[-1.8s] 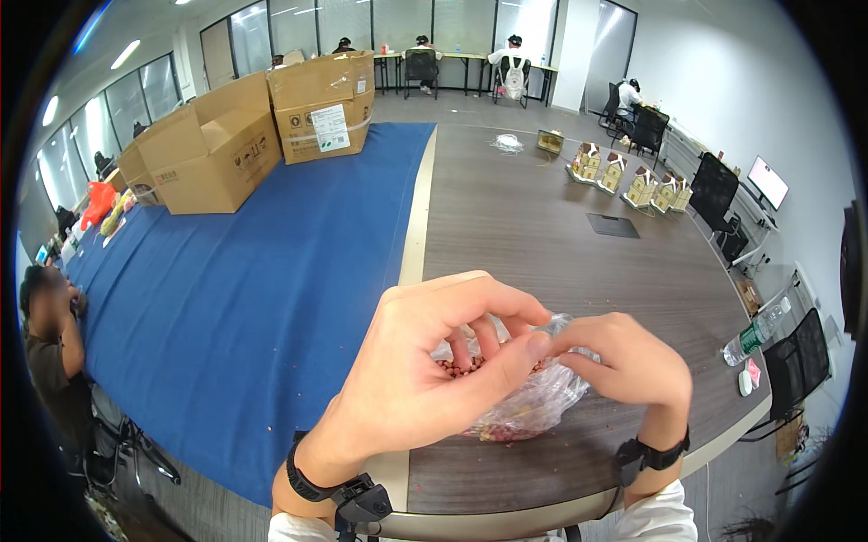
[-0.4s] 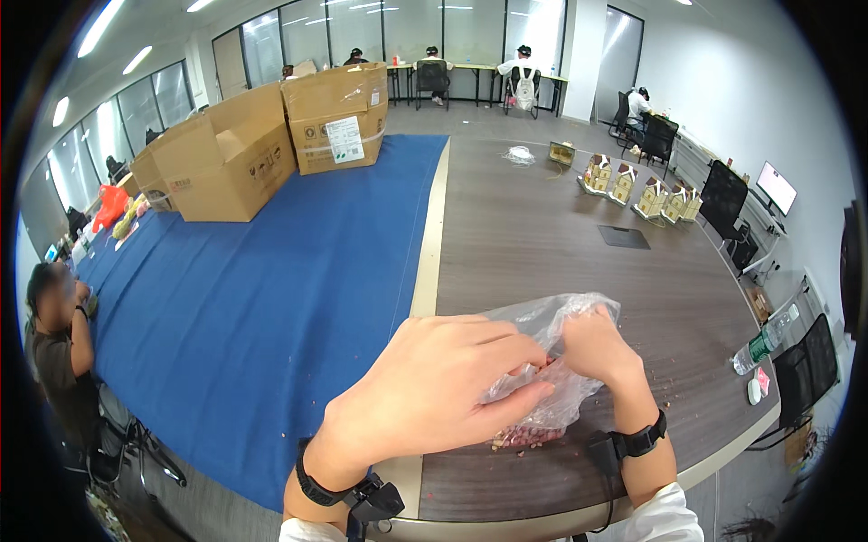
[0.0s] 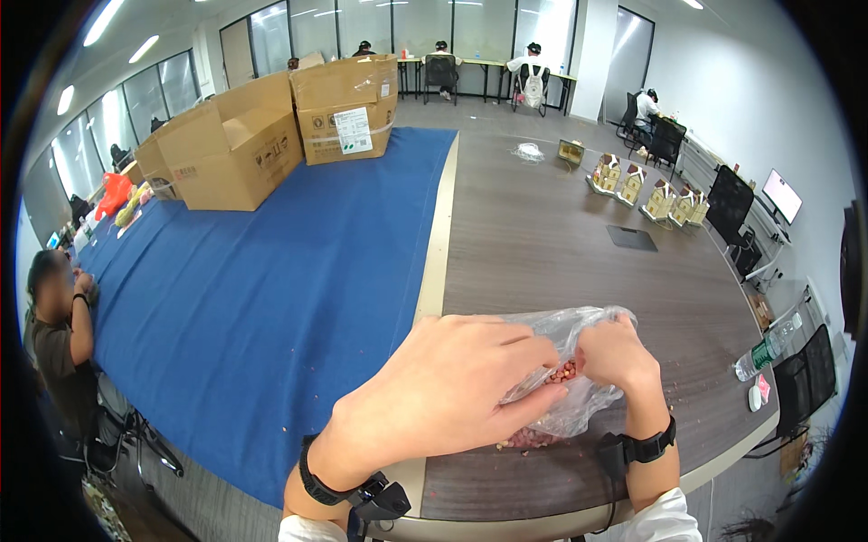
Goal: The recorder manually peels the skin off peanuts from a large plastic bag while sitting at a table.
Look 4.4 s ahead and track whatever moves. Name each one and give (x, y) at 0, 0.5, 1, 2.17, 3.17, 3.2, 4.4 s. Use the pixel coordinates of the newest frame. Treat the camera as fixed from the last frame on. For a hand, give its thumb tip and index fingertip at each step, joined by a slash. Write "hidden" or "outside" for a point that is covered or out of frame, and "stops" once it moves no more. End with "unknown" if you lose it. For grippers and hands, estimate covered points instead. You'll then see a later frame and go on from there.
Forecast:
left hand: (549, 388)/(538, 367) (551, 393)/(537, 364) (544, 387)/(533, 361) (564, 402)/(562, 390) (559, 390)/(571, 377) (556, 390)/(569, 376) (574, 388)/(585, 370)
right hand: (592, 359)/(587, 359) (567, 350)/(562, 348) (569, 351)/(566, 345) (584, 395)/(591, 386) (583, 388)/(590, 364) (582, 388)/(587, 366) (587, 393)/(599, 382)

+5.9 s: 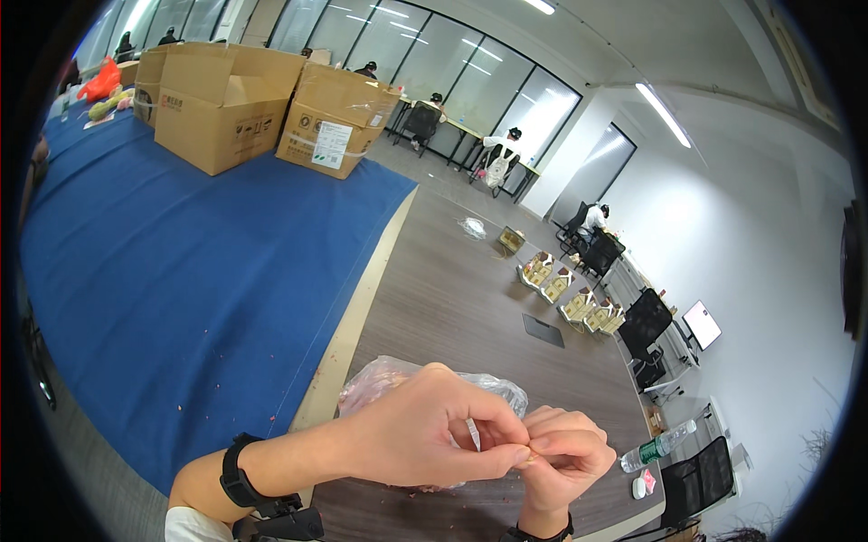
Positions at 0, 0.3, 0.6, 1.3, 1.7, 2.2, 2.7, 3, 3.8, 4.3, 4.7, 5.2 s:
peanut: (529, 451) (529, 454) (535, 454) (529, 462) (538, 466) (538, 465) (539, 461) (536, 461) (531, 464) stops
left hand: (517, 453)/(524, 444) (504, 454)/(515, 448) (512, 457)/(522, 451) (503, 465)/(520, 458) (514, 461)/(527, 458) (515, 456)/(526, 453) (522, 458)/(530, 453) (520, 456)/(527, 454) (515, 466)/(521, 460) stops
right hand: (502, 457)/(534, 437) (508, 453)/(539, 436) (512, 454)/(543, 437) (506, 464)/(539, 448) (506, 471)/(543, 450) (507, 468)/(541, 451) (501, 463)/(547, 447) (495, 463)/(543, 444) (494, 465)/(532, 449) (504, 471)/(539, 454) (504, 466)/(543, 450) (494, 465)/(536, 457)

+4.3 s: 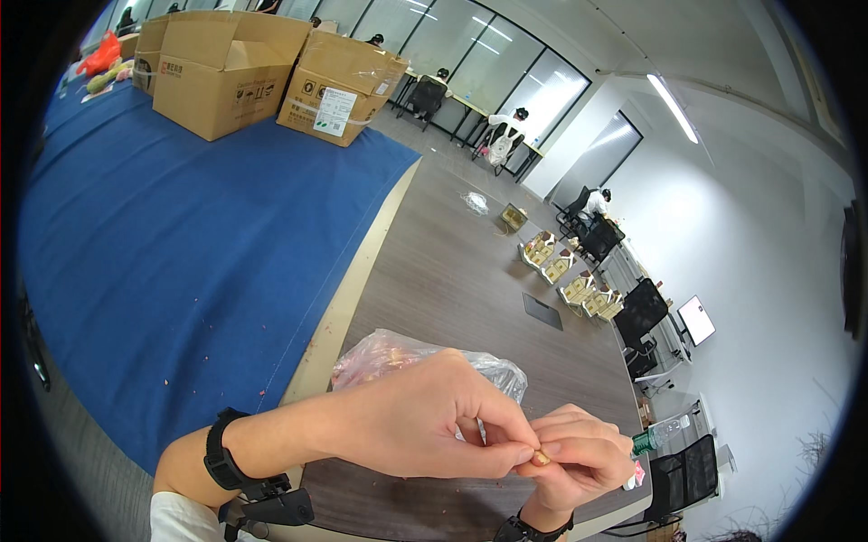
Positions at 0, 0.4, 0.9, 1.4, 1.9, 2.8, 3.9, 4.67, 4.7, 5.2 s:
peanut: (540, 457) (542, 454) (535, 456) (541, 460) (538, 458) (543, 438) (544, 435) (547, 441) (551, 441) (559, 423)
left hand: (514, 459)/(529, 455) (520, 460)/(533, 453) (518, 456)/(528, 452) (516, 461)/(532, 458) (517, 460)/(532, 453) (525, 447)/(523, 443) (525, 440)/(534, 433) (513, 435)/(523, 435) (514, 434)/(524, 434) (518, 425)/(534, 410)
right hand: (508, 459)/(544, 442) (507, 453)/(549, 438) (497, 452)/(541, 445) (502, 469)/(548, 449) (504, 457)/(545, 447) (523, 444)/(549, 418) (513, 441)/(548, 414) (518, 449)/(548, 424) (521, 449)/(551, 424) (546, 424)/(566, 409)

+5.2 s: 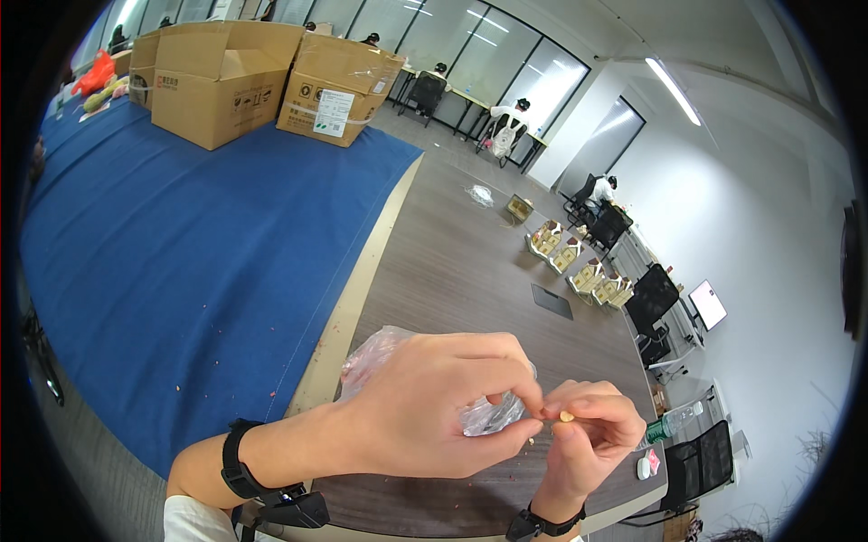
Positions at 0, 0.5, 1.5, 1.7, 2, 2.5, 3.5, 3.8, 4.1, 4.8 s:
peanut: (566, 416) (548, 415) (530, 403) hidden hidden hidden (531, 429) (527, 416) (528, 430) (523, 429)
left hand: (523, 419)/(538, 404) (525, 418)/(536, 403) (514, 410)/(528, 392) (519, 415)/(525, 399) (510, 410)/(506, 397) (506, 414)/(505, 398) (513, 426)/(513, 411) (502, 417)/(518, 399) (506, 430)/(526, 413) (499, 423)/(524, 413)
right hand: (552, 417)/(571, 401) (533, 418)/(552, 399) (514, 400)/(539, 391) (535, 414)/(551, 415) (523, 410)/(547, 403) (522, 412)/(541, 405) (524, 428)/(546, 415) (513, 409)/(537, 399) (517, 421)/(541, 415) (516, 424)/(533, 415)

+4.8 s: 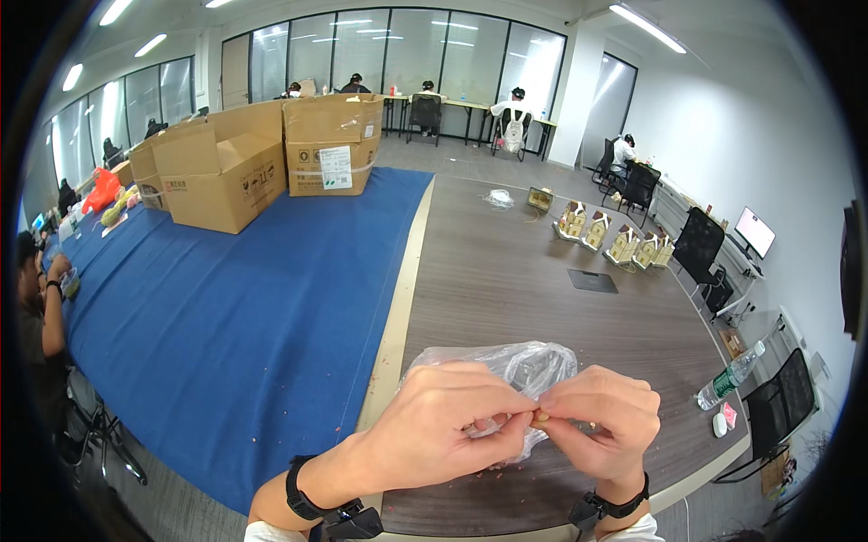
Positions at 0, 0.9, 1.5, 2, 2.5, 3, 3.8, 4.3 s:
left hand: (516, 414)/(535, 400) (517, 417)/(532, 404) (510, 421)/(525, 407) (508, 430)/(526, 414) (509, 427)/(522, 419) (510, 425)/(526, 412) stops

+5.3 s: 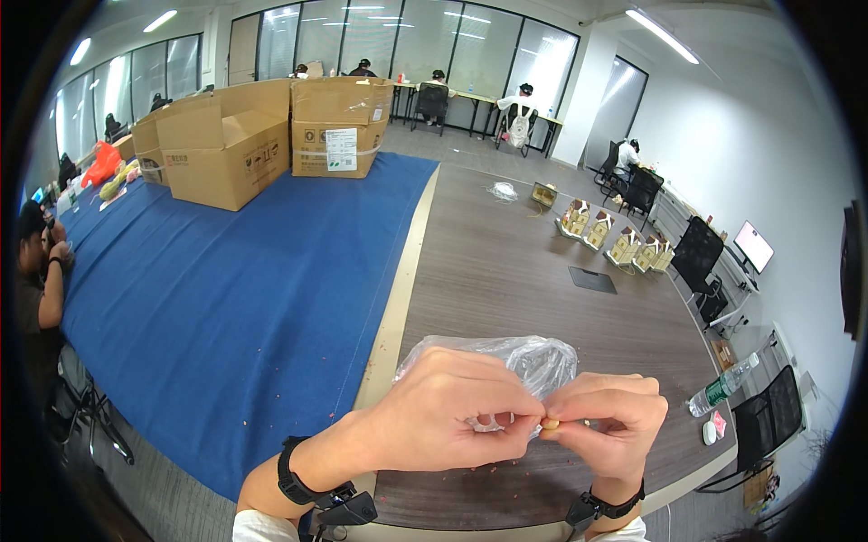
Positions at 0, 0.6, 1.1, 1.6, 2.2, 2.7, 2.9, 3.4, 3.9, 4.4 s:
peanut: (549, 423) (551, 422) (552, 426) (558, 424) (555, 424) (555, 439) (565, 440) (571, 425) (563, 415) (558, 400)
left hand: (527, 418)/(533, 410) (533, 418)/(536, 411) (522, 419)/(537, 413) (523, 417)/(539, 412) (526, 418)/(537, 413) (521, 434)/(530, 429) (518, 433)/(525, 430) (523, 418)/(533, 409) (538, 420)/(544, 400) (530, 402)/(543, 389)
right hand: (543, 424)/(551, 407) (542, 425)/(552, 408) (542, 430)/(552, 411) (547, 429)/(557, 410) (544, 428)/(555, 410) (540, 445)/(552, 424) (548, 451)/(561, 427) (558, 436)/(569, 412) (553, 421)/(562, 399) (552, 403)/(563, 388)

